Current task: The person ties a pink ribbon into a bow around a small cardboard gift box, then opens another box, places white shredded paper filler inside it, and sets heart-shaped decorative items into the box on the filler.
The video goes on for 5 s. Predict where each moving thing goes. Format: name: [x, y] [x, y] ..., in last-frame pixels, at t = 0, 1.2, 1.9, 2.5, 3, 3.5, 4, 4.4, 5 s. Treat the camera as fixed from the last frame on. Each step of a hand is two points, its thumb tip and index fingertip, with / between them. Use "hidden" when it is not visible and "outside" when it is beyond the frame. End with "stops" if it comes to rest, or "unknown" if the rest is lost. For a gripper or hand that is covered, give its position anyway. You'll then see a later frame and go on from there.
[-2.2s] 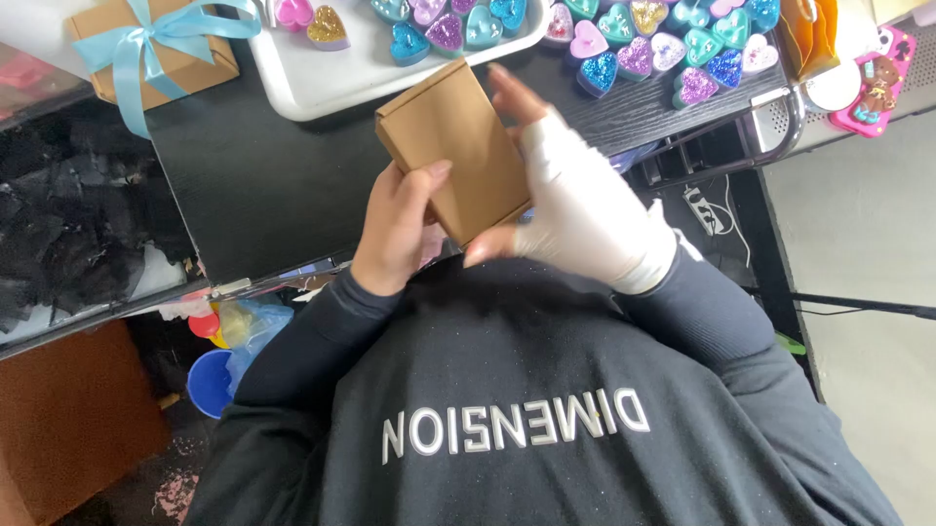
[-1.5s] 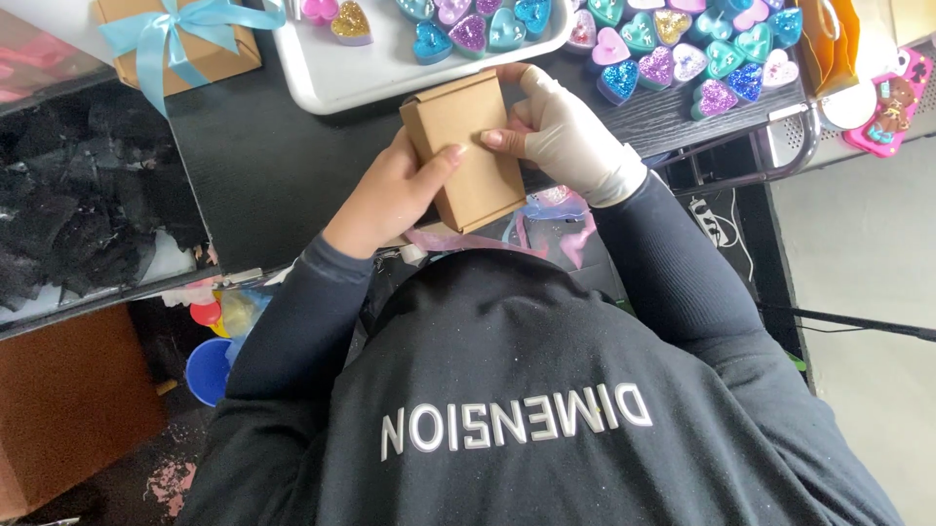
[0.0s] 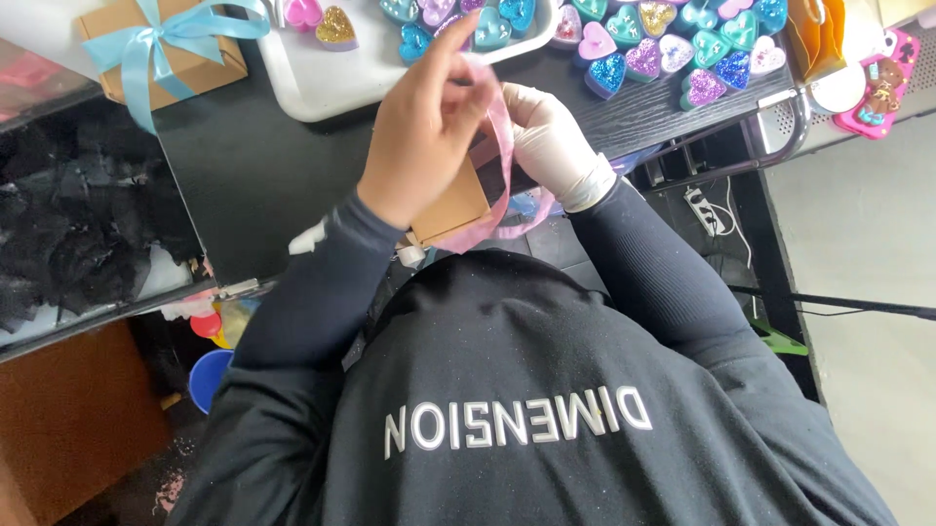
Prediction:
small brown cardboard gift box: [446, 197] [436, 175] [435, 171] [441, 173] [442, 169] [442, 168] [442, 172] [446, 173] [448, 157]
pink ribbon: [500, 153] [514, 155] [510, 160] [526, 138] [550, 132] [551, 164] [463, 186] [470, 201] [446, 179]
left hand: [495, 89]/[473, 17] [494, 199]/[444, 115] [485, 209]/[455, 120] [508, 222]/[472, 120] [507, 219]/[478, 122] [517, 214]/[468, 115] [491, 166]/[466, 99] [469, 168]/[444, 96] [432, 144]/[394, 81]
right hand: [484, 105]/[466, 97] [582, 128]/[589, 100] [582, 163]/[582, 125] [572, 95]/[571, 125] [632, 73]/[626, 107] [663, 192]/[667, 103] [463, 315]/[442, 289] [476, 127]/[485, 100] [468, 182]/[478, 164]

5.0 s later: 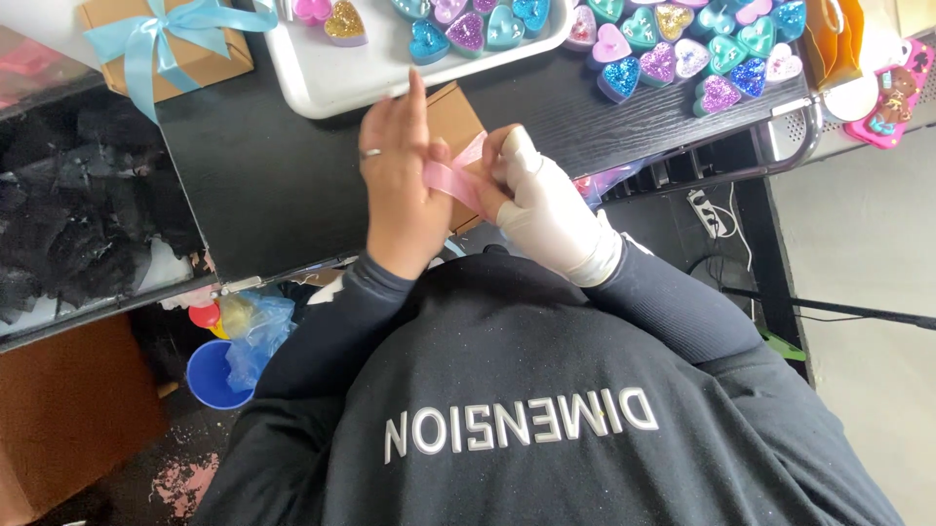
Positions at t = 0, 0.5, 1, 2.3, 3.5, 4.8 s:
small brown cardboard gift box: [459, 153] [460, 162] [476, 167] [526, 186] [538, 182] [526, 155]
pink ribbon: [456, 175] [466, 183] [470, 186] [503, 206] [530, 200] [520, 180]
left hand: [443, 140]/[408, 74] [422, 141]/[405, 84] [432, 139]/[418, 92] [325, 128]/[401, 124] [438, 289]/[441, 173] [474, 215]/[468, 192]
right hand: [479, 179]/[490, 161] [509, 198]/[527, 186] [524, 198]/[530, 187] [578, 204]/[557, 192] [600, 191]/[581, 166] [579, 166]/[565, 158]

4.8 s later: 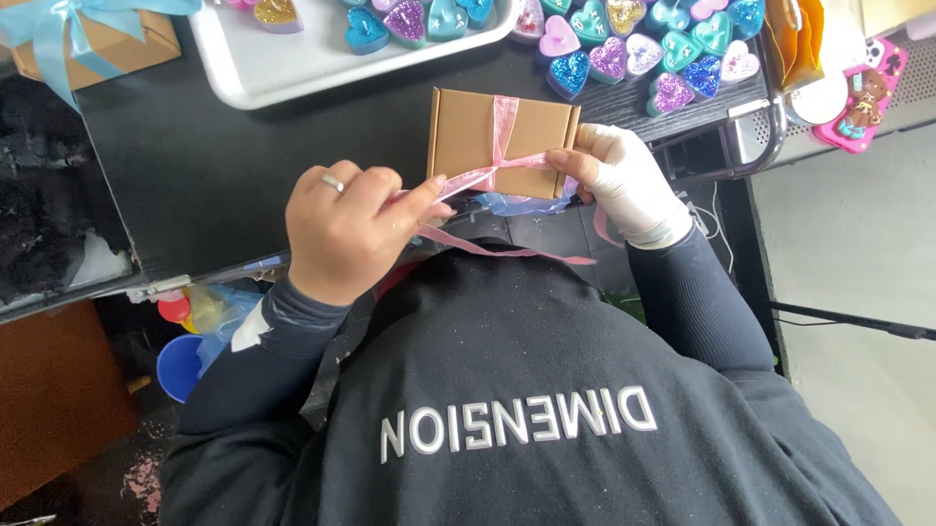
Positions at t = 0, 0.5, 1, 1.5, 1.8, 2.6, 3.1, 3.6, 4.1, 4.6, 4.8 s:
small brown cardboard gift box: [502, 145] [497, 154] [495, 175] [506, 196] [511, 192] [470, 202] [463, 186] [470, 159] [446, 152] [458, 140] [458, 139]
pink ribbon: [494, 169] [503, 178] [494, 192] [507, 210] [519, 204] [490, 211] [477, 197] [469, 176] [448, 167] [458, 149] [459, 148]
left hand: [445, 206]/[439, 182] [493, 234]/[492, 228] [418, 203]/[413, 206] [429, 226]/[429, 229] [429, 249]/[439, 245] [493, 172]/[478, 144] [459, 158]/[464, 144] [397, 178]/[401, 125] [417, 157]/[367, 96] [437, 153]/[367, 78] [439, 137]/[402, 69]
right hand: [555, 155]/[542, 148] [552, 159]/[542, 168] [559, 171]/[547, 181] [572, 187]/[544, 180] [573, 176]/[554, 188] [536, 164]/[500, 183] [533, 150]/[498, 169] [532, 145]/[512, 145] [507, 157]/[510, 144] [515, 150]/[537, 131] [512, 151]/[539, 120]

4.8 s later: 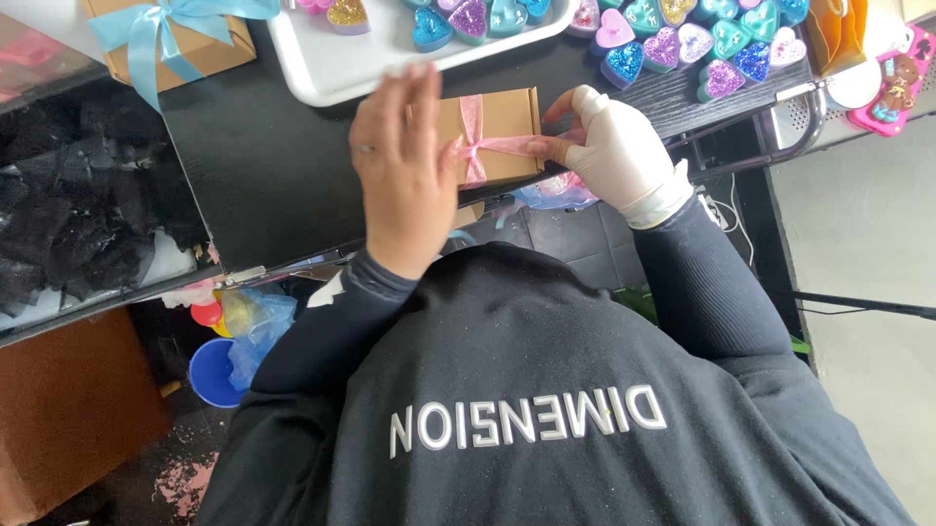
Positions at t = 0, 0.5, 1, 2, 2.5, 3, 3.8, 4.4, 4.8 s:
pink ribbon: [477, 148] [506, 147] [542, 138] [559, 163] [502, 147] [553, 140] [548, 129] [524, 119] [503, 152]
left hand: [457, 137]/[423, 69] [537, 171]/[534, 103] [531, 167]/[519, 129] [533, 173]/[549, 130] [557, 193]/[534, 106] [529, 195]/[541, 107] [518, 193]/[526, 102] [551, 210]/[535, 105] [526, 169]/[532, 114]
right hand: [529, 151]/[556, 119] [549, 133]/[551, 114] [616, 90]/[610, 72] [662, 260]/[653, 251] [532, 168]/[525, 162] [692, 41]/[694, 42] [697, 54]/[694, 60] [570, 151]/[568, 144] [531, 248]/[488, 226]

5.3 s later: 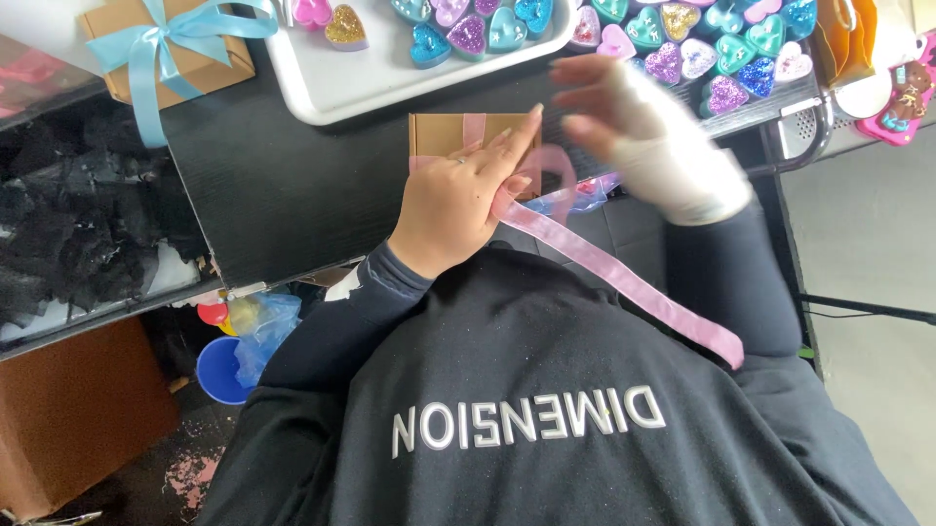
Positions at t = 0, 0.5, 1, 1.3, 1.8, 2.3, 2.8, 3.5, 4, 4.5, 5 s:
small brown cardboard gift box: [474, 155] [473, 153] [472, 152] [478, 149] [481, 157] [491, 152] [494, 160] [497, 160] [494, 157] [503, 154] [513, 172]
pink ribbon: [515, 209] [527, 209] [502, 187] [477, 167] [475, 164] [479, 161] [478, 164] [480, 164] [482, 170] [485, 166] [491, 175]
left hand: [527, 181]/[534, 109] [529, 175]/[521, 100] [499, 172]/[511, 95] [464, 157]/[480, 116] [460, 156]/[482, 109] [452, 154]/[476, 101] [456, 158]/[473, 105] [450, 152]/[481, 98] [455, 164]/[468, 101] [464, 140]/[493, 114] [481, 150]/[486, 127]
right hand: [574, 127]/[563, 76] [522, 175]/[546, 112] [547, 179]/[544, 145] [550, 179]/[545, 158] [510, 197]/[535, 152] [522, 228]/[553, 127] [533, 215]/[536, 135] [530, 232]/[542, 128] [526, 219]/[532, 152] [530, 224]/[540, 191] [527, 195]/[570, 191]

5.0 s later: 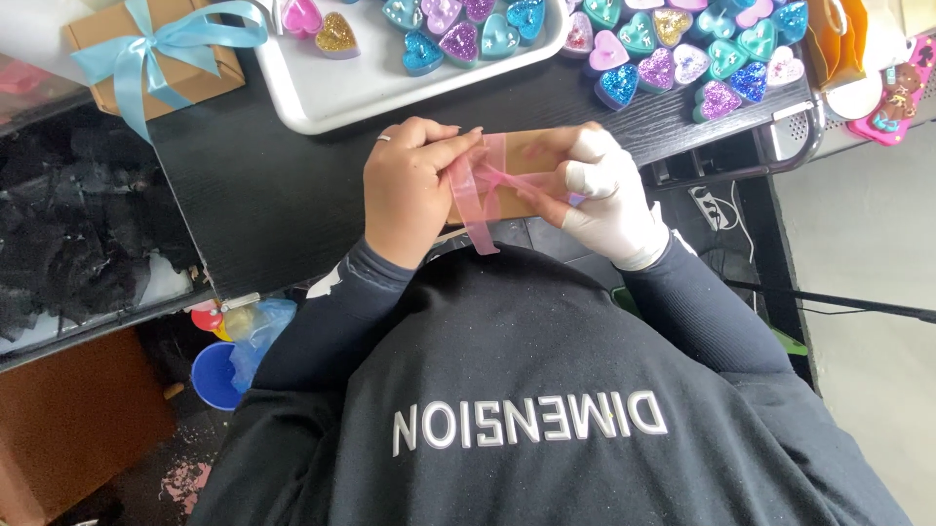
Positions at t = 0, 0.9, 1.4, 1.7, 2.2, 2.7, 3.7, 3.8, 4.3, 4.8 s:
small brown cardboard gift box: [505, 175] [505, 177] [516, 164] [520, 166] [512, 154] [512, 154] [512, 154] [512, 154] [512, 141] [517, 142]
pink ribbon: [483, 178] [480, 175] [482, 164] [489, 164] [497, 160] [503, 151] [503, 146] [505, 145] [505, 139] [508, 137]
left hand: [472, 154]/[477, 131] [453, 155]/[467, 126] [425, 163]/[426, 110] [445, 187]/[430, 163] [516, 203]/[496, 169] [496, 172]/[490, 146] [504, 159]/[497, 153] [507, 159]/[499, 155] [499, 158]/[494, 150] [500, 156]/[495, 147]
right hand: [519, 197]/[561, 194] [517, 188]/[509, 150] [533, 176]/[533, 154] [536, 176]/[528, 146] [535, 163]/[522, 139] [518, 143]/[513, 120] [529, 176]/[533, 166] [528, 176]/[536, 164] [504, 172]/[520, 147] [507, 170]/[521, 155]

